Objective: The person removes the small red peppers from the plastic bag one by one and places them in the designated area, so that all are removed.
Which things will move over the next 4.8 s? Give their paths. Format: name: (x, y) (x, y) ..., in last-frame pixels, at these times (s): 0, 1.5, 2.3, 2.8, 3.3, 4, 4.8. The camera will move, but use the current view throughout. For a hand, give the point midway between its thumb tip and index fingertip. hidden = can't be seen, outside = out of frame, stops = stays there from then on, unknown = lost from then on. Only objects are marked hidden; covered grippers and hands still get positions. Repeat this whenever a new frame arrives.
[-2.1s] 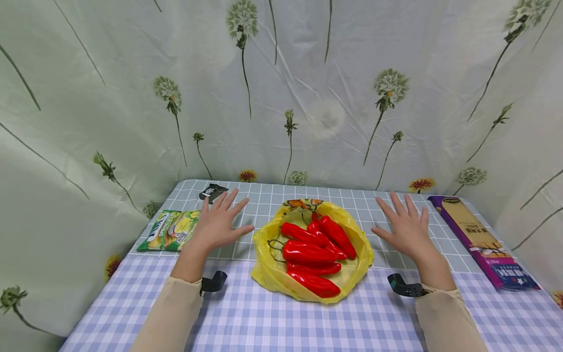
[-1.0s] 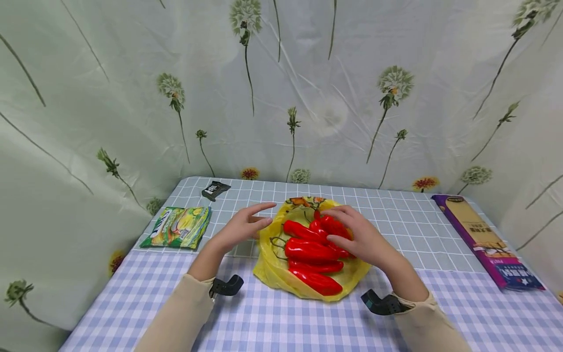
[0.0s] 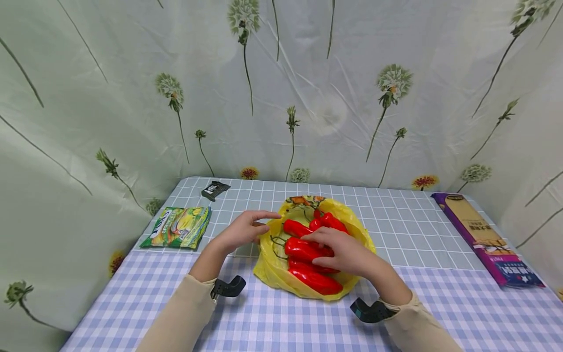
small red pepper: (307, 249) (354, 195) (379, 195) (387, 200) (383, 208) (378, 213) (374, 213)
right hand: (305, 254) (357, 196) (381, 192) (386, 196) (382, 209) (377, 218) (376, 212)

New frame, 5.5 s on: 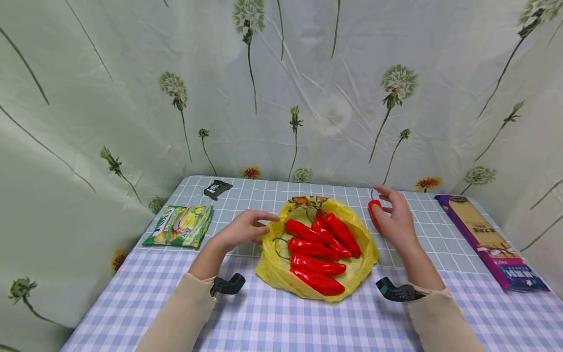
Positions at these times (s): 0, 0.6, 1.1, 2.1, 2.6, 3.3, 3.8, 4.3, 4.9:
small red pepper: (312, 248) (312, 248) (312, 248) (308, 245) (305, 243) (308, 244) (312, 239) (320, 229) (337, 215)
right hand: (374, 196) (344, 208) (325, 221) (305, 248) (303, 248) (307, 246) (311, 242) (316, 231) (335, 214)

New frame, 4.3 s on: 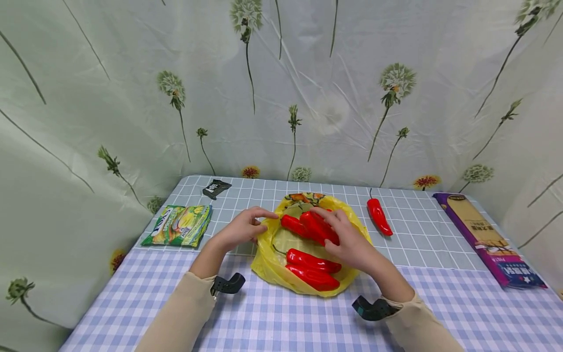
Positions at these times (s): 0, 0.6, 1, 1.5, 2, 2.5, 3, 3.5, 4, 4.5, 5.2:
small red pepper: (319, 228) (336, 213) (354, 201) (375, 193) (386, 195) (392, 203) (398, 210) (397, 214) (396, 214) (391, 216) (390, 216)
right hand: (315, 230) (334, 213) (349, 204) (368, 194) (383, 193) (390, 201) (397, 206) (398, 213) (396, 217) (393, 216) (397, 205)

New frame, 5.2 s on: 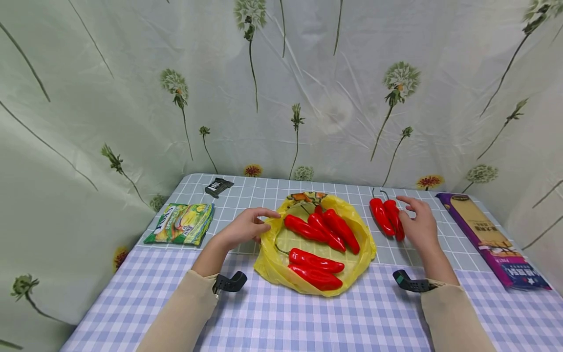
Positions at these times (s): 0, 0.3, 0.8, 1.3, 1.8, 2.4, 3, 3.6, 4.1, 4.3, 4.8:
right hand: (400, 205) (396, 197) (373, 197) (347, 208) (322, 229) (310, 252) (305, 257) stops

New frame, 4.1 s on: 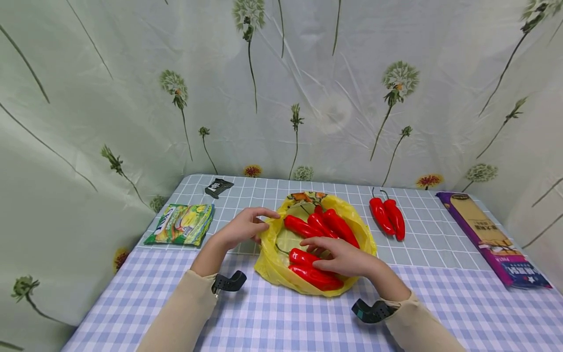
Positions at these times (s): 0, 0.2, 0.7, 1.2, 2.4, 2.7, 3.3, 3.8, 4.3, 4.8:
small red pepper: (307, 259) (307, 259) (308, 260) (308, 260) (353, 214) (368, 206) (387, 199) (394, 201) (398, 201) (402, 203)
right hand: (304, 258) (304, 258) (305, 260) (305, 259) (351, 209) (367, 198) (392, 189) (397, 194) (398, 198) (401, 199)

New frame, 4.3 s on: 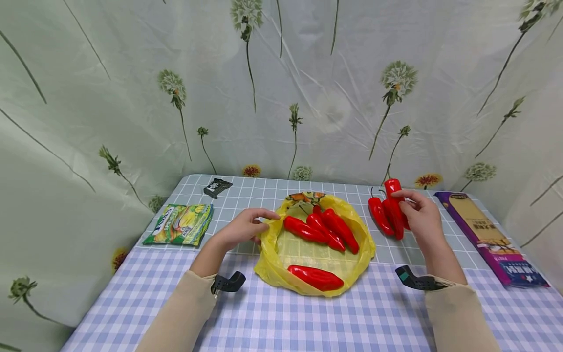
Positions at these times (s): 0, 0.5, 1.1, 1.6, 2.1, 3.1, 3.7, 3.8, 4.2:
small red pepper: (397, 200) (401, 203) (405, 210) (407, 211) (409, 214) (407, 218) stops
right hand: (396, 198) (400, 198) (405, 205) (407, 208) (411, 210) (413, 215) (401, 198) (394, 198) (376, 201)

